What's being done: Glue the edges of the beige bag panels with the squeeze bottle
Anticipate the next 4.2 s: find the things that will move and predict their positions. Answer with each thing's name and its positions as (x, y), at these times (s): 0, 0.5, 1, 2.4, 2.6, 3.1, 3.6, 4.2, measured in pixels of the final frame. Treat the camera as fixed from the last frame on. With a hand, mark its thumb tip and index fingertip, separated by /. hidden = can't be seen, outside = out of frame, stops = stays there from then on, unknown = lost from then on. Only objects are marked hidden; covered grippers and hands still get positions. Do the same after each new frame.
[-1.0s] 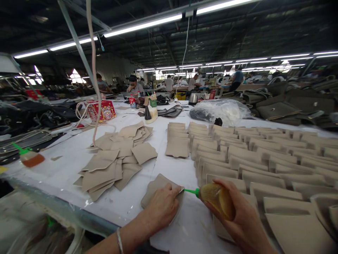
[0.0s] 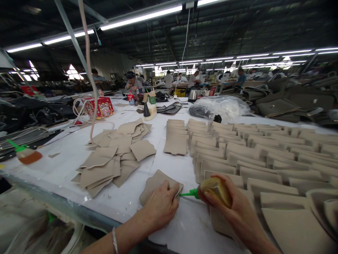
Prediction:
glue squeeze bottle with green nozzle: (214, 193) (215, 189) (214, 201) (214, 216) (212, 217) (214, 219) (214, 201) (214, 196)
right hand: (206, 188)/(211, 178) (209, 188)/(214, 177) (209, 198)/(212, 185) (210, 217)/(211, 197) (210, 216)/(212, 197) (210, 218)/(213, 199) (209, 203)/(214, 188) (210, 195)/(214, 182)

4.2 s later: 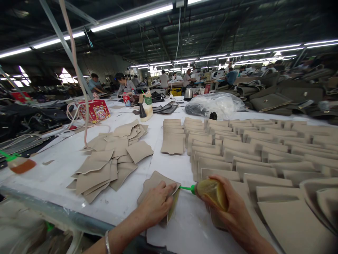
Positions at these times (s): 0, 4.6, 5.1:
beige bag panel: (158, 194) (172, 147) (172, 147)
beige bag panel: (140, 151) (160, 187) (159, 184)
left hand: (170, 195)/(178, 186) (171, 201)/(173, 190) (174, 202)/(179, 185)

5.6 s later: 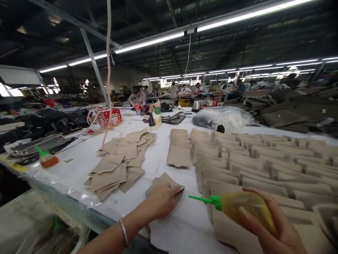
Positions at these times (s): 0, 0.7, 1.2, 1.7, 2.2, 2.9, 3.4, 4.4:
glue squeeze bottle with green nozzle: (244, 210) (203, 195) (208, 195) (209, 195) (206, 204) (205, 210) (203, 218) (206, 217)
right hand: (237, 204)/(241, 190) (199, 195)/(203, 182) (202, 193)/(208, 182) (204, 193)/(209, 183) (202, 199)/(207, 189) (200, 209)/(205, 197) (201, 215)/(205, 200) (202, 216)/(207, 201)

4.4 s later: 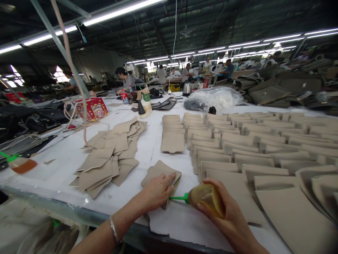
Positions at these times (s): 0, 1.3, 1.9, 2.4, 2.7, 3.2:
glue squeeze bottle with green nozzle: (205, 200) (207, 198) (205, 197) (204, 198) (206, 198) (206, 185)
right hand: (201, 200)/(205, 184) (203, 200)/(205, 184) (201, 198)/(204, 182) (201, 198)/(204, 183) (202, 199)/(205, 184) (203, 186)/(207, 174)

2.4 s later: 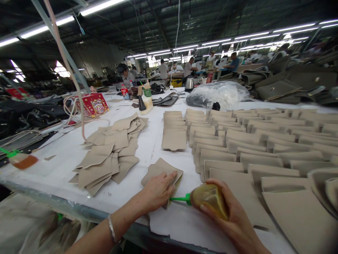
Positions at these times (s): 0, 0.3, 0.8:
glue squeeze bottle with green nozzle: (208, 200) (210, 201) (211, 187)
right hand: (204, 201)/(208, 184) (206, 202)/(209, 186) (207, 188)/(211, 175)

